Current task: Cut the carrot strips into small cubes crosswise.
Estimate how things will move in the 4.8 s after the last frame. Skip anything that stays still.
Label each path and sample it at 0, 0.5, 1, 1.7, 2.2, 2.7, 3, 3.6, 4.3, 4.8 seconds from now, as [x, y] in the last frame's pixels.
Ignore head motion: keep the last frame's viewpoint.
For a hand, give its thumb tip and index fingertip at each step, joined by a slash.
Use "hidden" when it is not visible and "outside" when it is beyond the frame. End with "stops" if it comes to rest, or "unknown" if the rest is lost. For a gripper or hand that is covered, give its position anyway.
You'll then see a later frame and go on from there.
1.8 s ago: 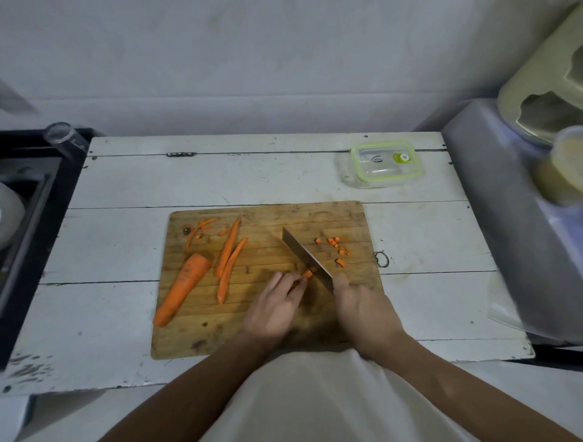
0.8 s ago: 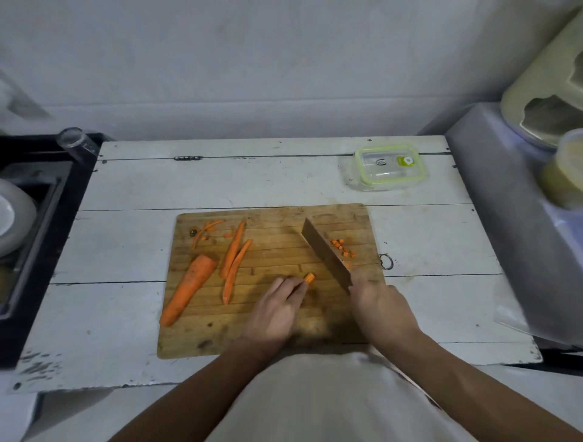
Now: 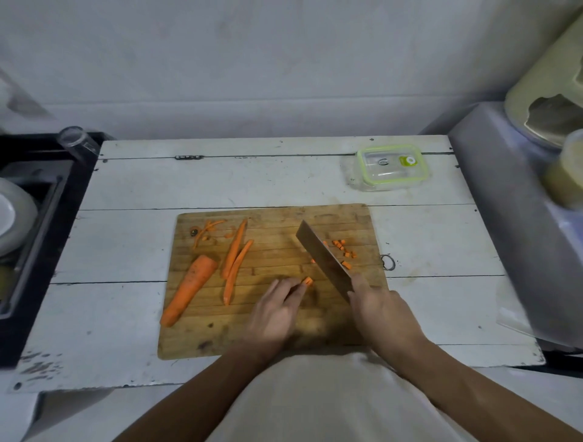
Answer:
cleaver with wooden handle: [330, 264] [321, 280] [328, 287] [336, 259] [314, 263] [324, 283] [311, 267] [319, 282] [315, 283] [327, 276]
right hand: [351, 288]/[353, 283] [352, 313]/[344, 303] [356, 319]/[352, 307] [357, 282]/[360, 280] [344, 298]/[337, 285] [354, 317]/[347, 302] [343, 307]/[335, 287] [354, 318]/[342, 300] [350, 321]/[340, 305] [348, 300]/[351, 296]

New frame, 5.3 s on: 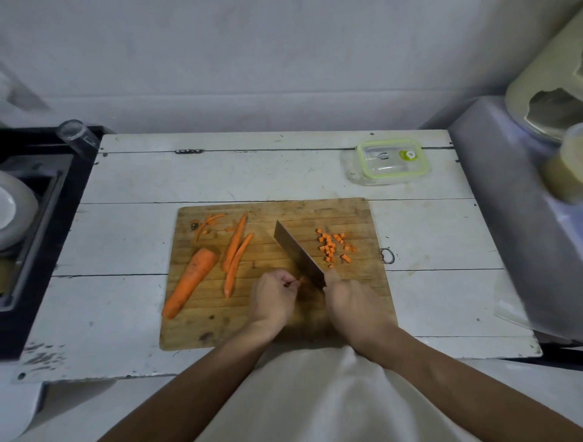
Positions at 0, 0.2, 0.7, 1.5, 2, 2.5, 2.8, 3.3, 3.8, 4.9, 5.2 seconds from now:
cleaver with wooden handle: [306, 261] [320, 274] [317, 285] [317, 288] [316, 276] [337, 251] [341, 250] [354, 276] [362, 274] [355, 273] [341, 249]
pile of diced carrot: [334, 246] [334, 246] [334, 246] [334, 246] [334, 246] [340, 241] [345, 240] [334, 242] [337, 239] [330, 245] [330, 245]
left hand: [297, 278]/[301, 282] [292, 281]/[295, 280] [293, 279]/[298, 283] [293, 280]/[296, 285] [272, 278]/[277, 283] [257, 280]/[263, 279] [259, 269]/[266, 266] [333, 281]/[338, 276] [340, 273]/[359, 266] [236, 234]/[240, 234] [243, 274]/[228, 263]
right hand: [334, 291]/[328, 283] [343, 305]/[341, 297] [346, 316]/[340, 310] [345, 319]/[340, 312] [337, 296]/[340, 291] [361, 264]/[360, 257] [366, 271]/[366, 266] [393, 296]/[380, 285] [391, 290]/[383, 282] [391, 301]/[385, 285] [354, 282]/[350, 270]

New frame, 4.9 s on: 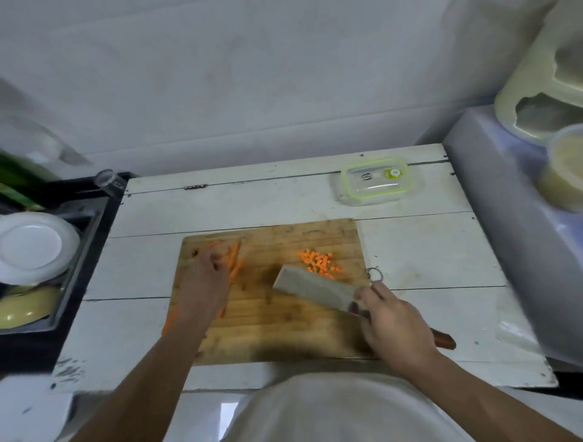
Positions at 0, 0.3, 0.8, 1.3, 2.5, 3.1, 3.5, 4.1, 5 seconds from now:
cleaver with wooden handle: [332, 293] [317, 270] [290, 301] [287, 308] [317, 294] [272, 305] [275, 311] [274, 309] [262, 311]
long carrot strip: [232, 274] [227, 284] [244, 294] [246, 302] [264, 308] [272, 312] stops
left hand: [220, 259]/[225, 259] [230, 296]/[218, 286] [240, 307]/[234, 316] [243, 321]/[256, 275] [268, 296]/[253, 312] [254, 300]/[256, 305] [256, 298]/[256, 304] [256, 300]/[254, 303] [256, 299]/[259, 303]
right hand: [369, 322]/[361, 305] [330, 303]/[326, 291] [299, 337]/[289, 341] [296, 332]/[285, 332] [326, 315]/[322, 316] [292, 345]/[290, 343] [301, 365]/[293, 353] [304, 357]/[294, 352] [281, 342]/[277, 337]

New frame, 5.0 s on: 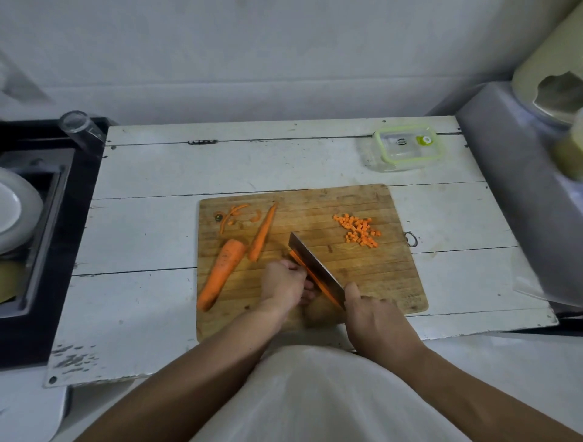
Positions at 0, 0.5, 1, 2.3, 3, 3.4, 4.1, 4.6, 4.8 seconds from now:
cleaver with wooden handle: [323, 275] [323, 274] [319, 273] [317, 267] [330, 268] [333, 270] [376, 261] [403, 236] [412, 243]
long carrot strip: [314, 277] [314, 276] [314, 277] [315, 280] [316, 278] [318, 277] [315, 276] [315, 250] [315, 264]
left hand: [303, 265]/[306, 269] [302, 266]/[307, 270] [300, 267]/[307, 269] [300, 268]/[307, 268] [299, 270]/[304, 271] [302, 272]/[308, 273] [288, 280]/[289, 277] [330, 266]/[315, 254] [303, 279]/[315, 261]
right hand: [348, 305]/[347, 300] [347, 309]/[347, 303] [354, 313]/[341, 291] [347, 302]/[337, 276] [351, 293]/[352, 284] [364, 296]/[355, 281] [390, 272]/[380, 266] [416, 248]/[404, 245] [423, 257]/[415, 253]

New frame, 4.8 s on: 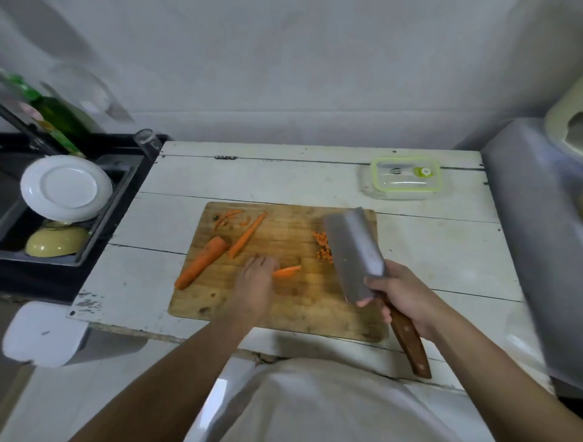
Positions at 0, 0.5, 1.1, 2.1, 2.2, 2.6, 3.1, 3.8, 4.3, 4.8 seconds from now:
cleaver with wooden handle: [359, 264] [325, 269] [297, 269] [294, 262] [303, 261] [299, 285] [300, 272] [293, 265] [283, 260] [283, 280]
left hand: [263, 281]/[278, 268] [282, 274]/[278, 269] [277, 273]/[285, 271] [274, 275]/[285, 271] [271, 278]/[285, 270] [271, 280]/[282, 272] [266, 285]/[283, 270] stops
right hand: [366, 280]/[362, 275] [339, 293]/[339, 291] [305, 291]/[308, 292] [307, 297]/[304, 290] [311, 296]/[310, 292] [309, 346]/[307, 326] [309, 315]/[307, 309] [302, 302]/[298, 299] [295, 298]/[292, 290] [295, 317]/[292, 312]

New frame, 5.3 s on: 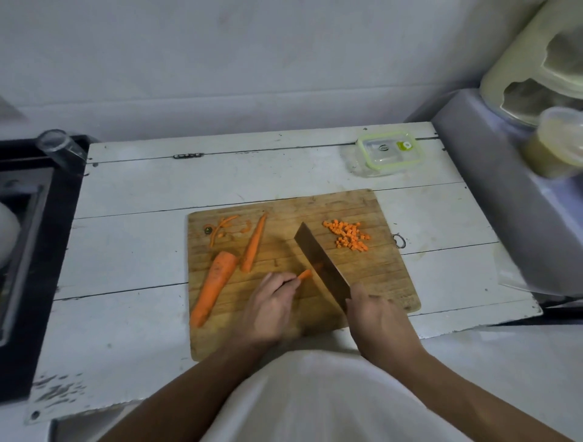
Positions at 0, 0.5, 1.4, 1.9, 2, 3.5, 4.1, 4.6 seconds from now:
cleaver with wooden handle: [328, 272] [316, 258] [324, 282] [319, 261] [335, 254] [322, 257] [318, 256] [313, 273]
left hand: [291, 291]/[301, 279] [288, 293]/[299, 280] [282, 300]/[290, 286] [281, 295]/[289, 291] [281, 294]/[289, 290] [285, 297]/[297, 278] [285, 296]/[297, 277] [285, 295]/[291, 285]
right hand: [351, 305]/[352, 304] [340, 289]/[339, 289] [353, 314]/[353, 311] [346, 287]/[344, 286] [356, 272]/[359, 273] [343, 285]/[343, 285] [337, 281]/[339, 284] [343, 309]/[335, 297]

